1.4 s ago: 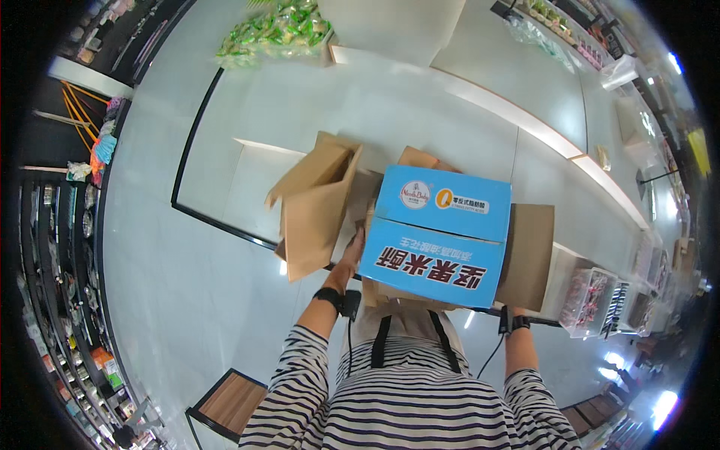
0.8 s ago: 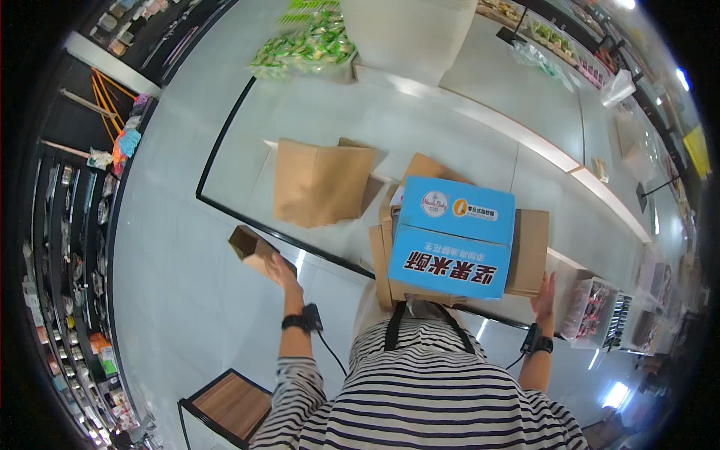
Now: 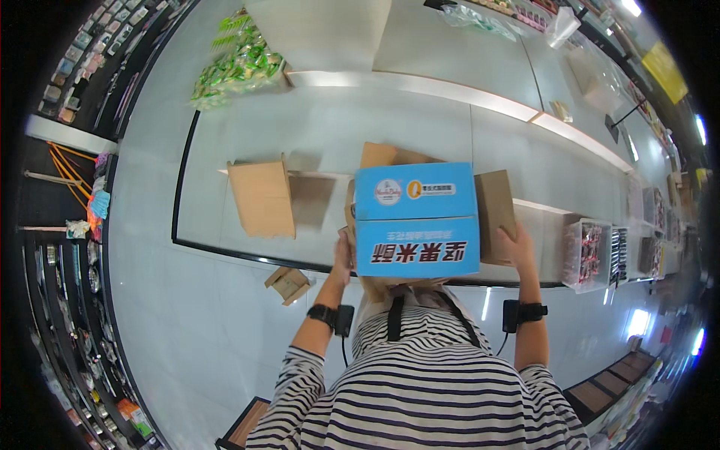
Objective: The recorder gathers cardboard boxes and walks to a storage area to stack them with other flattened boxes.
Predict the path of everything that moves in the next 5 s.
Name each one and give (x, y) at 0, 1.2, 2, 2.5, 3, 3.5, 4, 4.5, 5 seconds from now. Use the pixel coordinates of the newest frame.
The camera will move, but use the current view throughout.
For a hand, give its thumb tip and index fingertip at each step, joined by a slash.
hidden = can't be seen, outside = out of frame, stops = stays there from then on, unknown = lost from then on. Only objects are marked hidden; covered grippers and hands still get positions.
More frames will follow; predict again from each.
blue printed cardboard box: (415, 219) (414, 208) (423, 209) (375, 231) stops
larger brown cardboard box: (262, 198) (262, 198) (228, 197) (405, 176) (434, 207) (407, 215) (407, 225) stops
small cardboard box with green stripe: (288, 283) (288, 283) (288, 283) (288, 283) (288, 283) (288, 283) (288, 283) (290, 295) (292, 309)
stack of flattened brown boxes: (433, 236) (408, 248) stops
left hand: (347, 230)/(355, 236) (327, 259)/(324, 257) (243, 215)/(241, 211) (388, 233)/(412, 212) (426, 265)/(423, 230) (306, 317)/(304, 307) (294, 345)/(294, 343) (308, 303)/(300, 299) (297, 331)/(288, 330)
right hand: (501, 229)/(509, 215) (462, 246)/(478, 227) (464, 232)/(487, 208) (564, 242)/(516, 184) (488, 241)/(502, 218) (434, 244)/(439, 223) (338, 280)/(341, 271) (287, 279)/(283, 280) (315, 292)/(315, 288)

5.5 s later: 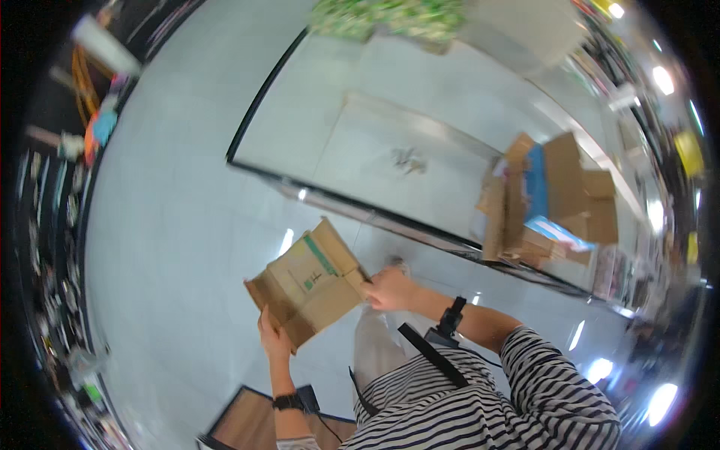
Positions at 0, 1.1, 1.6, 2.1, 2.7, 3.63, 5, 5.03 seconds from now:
larger brown cardboard box: (571, 191) (571, 191) (571, 191) (571, 191) (571, 191) (415, 179) (553, 195) (553, 195)
small cardboard box with green stripe: (308, 283) (568, 176) (566, 180) (566, 180) (566, 180) (476, 210) (520, 181) (520, 181)
crumpled white paper wad: (408, 161) (408, 161) (408, 161) (394, 164) (500, 121) (431, 281) (507, 269) (512, 267)
stack of flattened brown boxes: (512, 214) (512, 214) (512, 214) (512, 214) (512, 214) (551, 249) (523, 254) (523, 254)
left hand: (279, 326)/(265, 305) (548, 175)/(541, 140) (494, 142)/(479, 133) (403, 186)/(403, 173) (496, 146)/(496, 139) (404, 244)/(397, 239) (504, 279)/(499, 265) (508, 276)/(503, 262)
right hand: (374, 296)/(372, 288) (602, 218)/(605, 204) (593, 224)/(607, 200) (582, 255)/(604, 231) (581, 265)/(595, 252) (543, 267)/(534, 270) (592, 233)/(584, 228) (595, 230)/(587, 224)

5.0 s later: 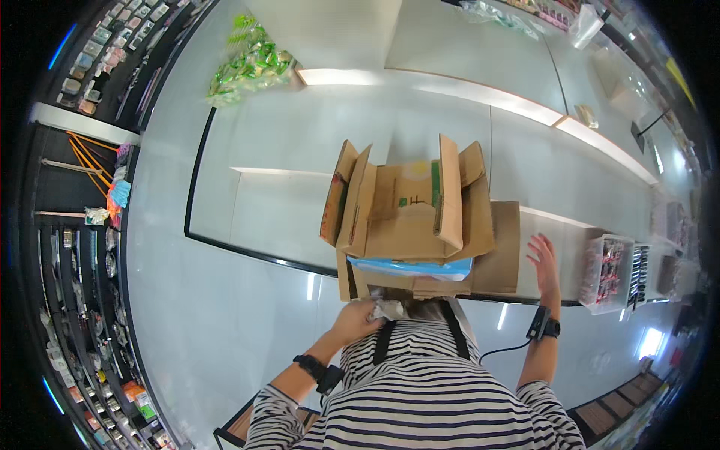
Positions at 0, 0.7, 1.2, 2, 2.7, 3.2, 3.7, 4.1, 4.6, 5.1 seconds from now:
blue printed cardboard box: (412, 268) (432, 277) (408, 269) (375, 277) (226, 307) (169, 263) (141, 233) (128, 201) (127, 139) (142, 88)
larger brown cardboard box: (475, 202) (470, 211) (473, 217) (473, 198) (274, 216) (198, 197) (171, 178) (171, 157) (164, 101) (184, 59)
small cardboard box with green stripe: (403, 205) (402, 208) (406, 201) (394, 194) (231, 246) (177, 232) (155, 210) (152, 174) (146, 122) (166, 74)
crumpled white paper wad: (388, 308) (401, 266) (322, 212) (297, 206) (179, 295) (147, 279) (128, 247) (121, 197) (116, 143) (140, 87)
left hand: (380, 319)/(377, 303) (396, 274)/(387, 252) (317, 203)/(333, 197) (290, 215)/(315, 209) (177, 297)/(186, 285) (145, 281)/(150, 270) (126, 249)/(132, 241) (119, 199)/(127, 193) (114, 145)/(121, 141) (138, 90)/(145, 87)
right hand: (542, 241)/(536, 232) (476, 227)/(478, 210) (476, 232)/(474, 219) (458, 238)/(451, 226) (253, 251)/(254, 241) (173, 205)/(177, 210) (152, 187)/(157, 190) (148, 166)/(152, 168) (147, 108)/(147, 113) (163, 66)/(165, 70)

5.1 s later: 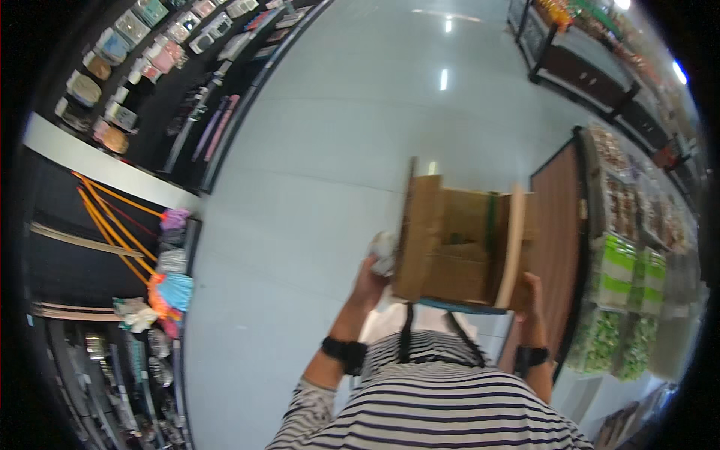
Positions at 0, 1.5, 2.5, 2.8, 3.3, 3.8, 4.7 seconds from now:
blue printed cardboard box: (459, 307) (413, 19) outside outside outside outside outside
larger brown cardboard box: (526, 247) (446, 8) outside outside outside outside outside
small cardboard box with green stripe: (461, 245) (415, 10) outside outside outside outside outside
crumpled white paper wad: (382, 252) (379, 9) outside outside outside outside outside
left hand: (372, 256)/(385, 248) (375, 7)/(382, 10) outside outside outside outside outside
right hand: (526, 271)/(511, 270) (450, 17)/(444, 23) outside outside outside outside outside

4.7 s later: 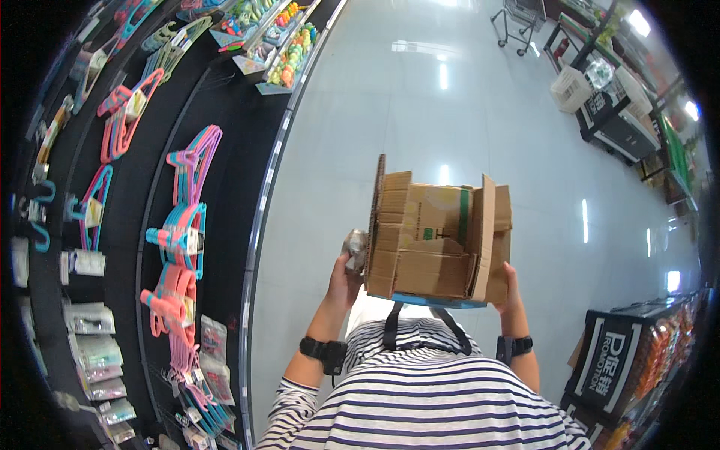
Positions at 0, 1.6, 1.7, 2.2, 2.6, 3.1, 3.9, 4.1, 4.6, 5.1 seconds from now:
blue printed cardboard box: (436, 301) outside outside outside outside outside outside outside outside outside
larger brown cardboard box: (501, 242) outside outside outside outside outside outside outside outside outside
small cardboard box with green stripe: (430, 238) outside outside outside outside outside outside outside outside outside
crumpled white paper wad: (357, 250) outside outside outside outside outside outside outside outside outside
left hand: (346, 251)/(361, 243) outside outside outside outside outside outside outside outside outside
right hand: (506, 261)/(487, 257) outside outside outside outside outside outside outside outside outside

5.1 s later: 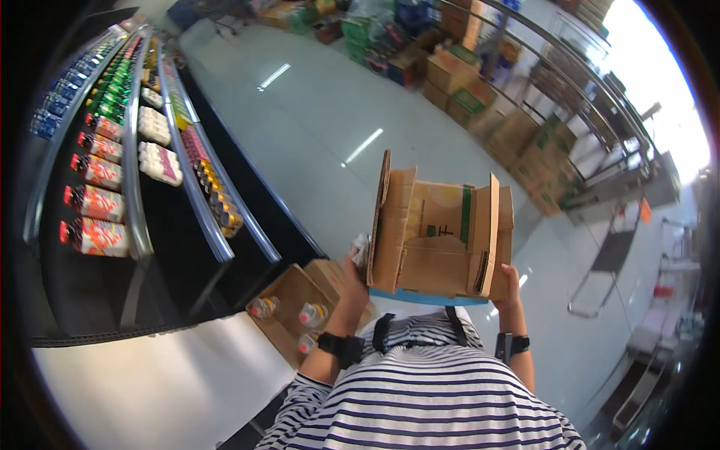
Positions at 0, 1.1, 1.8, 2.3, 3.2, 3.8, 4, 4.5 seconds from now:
blue printed cardboard box: (428, 298) (312, 55) (247, 41) (219, 38) (204, 25) (204, 12) (204, 8) (204, 1)
larger brown cardboard box: (503, 242) (337, 17) (256, 14) (229, 18) (201, 20) (201, 6) (202, 3) outside
small cardboard box with green stripe: (434, 234) (302, 40) (237, 38) (214, 36) (207, 12) (206, 2) outside outside
crumpled white paper wad: (360, 250) (264, 69) (217, 64) (195, 54) (192, 30) (193, 15) (193, 11) (195, 2)
left hand: (352, 257)/(362, 241) (258, 70)/(268, 63) (214, 66)/(219, 61) (193, 53)/(200, 52) (190, 28)/(195, 28) (195, 6)/(197, 10) (195, 4)/(198, 7) (193, 2)/(196, 3)
right hand: (507, 260)/(489, 255) (349, 29)/(340, 36) (263, 17)/(260, 22) (236, 21)/(234, 26) (218, 6)/(221, 7) (202, 9)/(204, 11) (198, 11)/(200, 13) outside

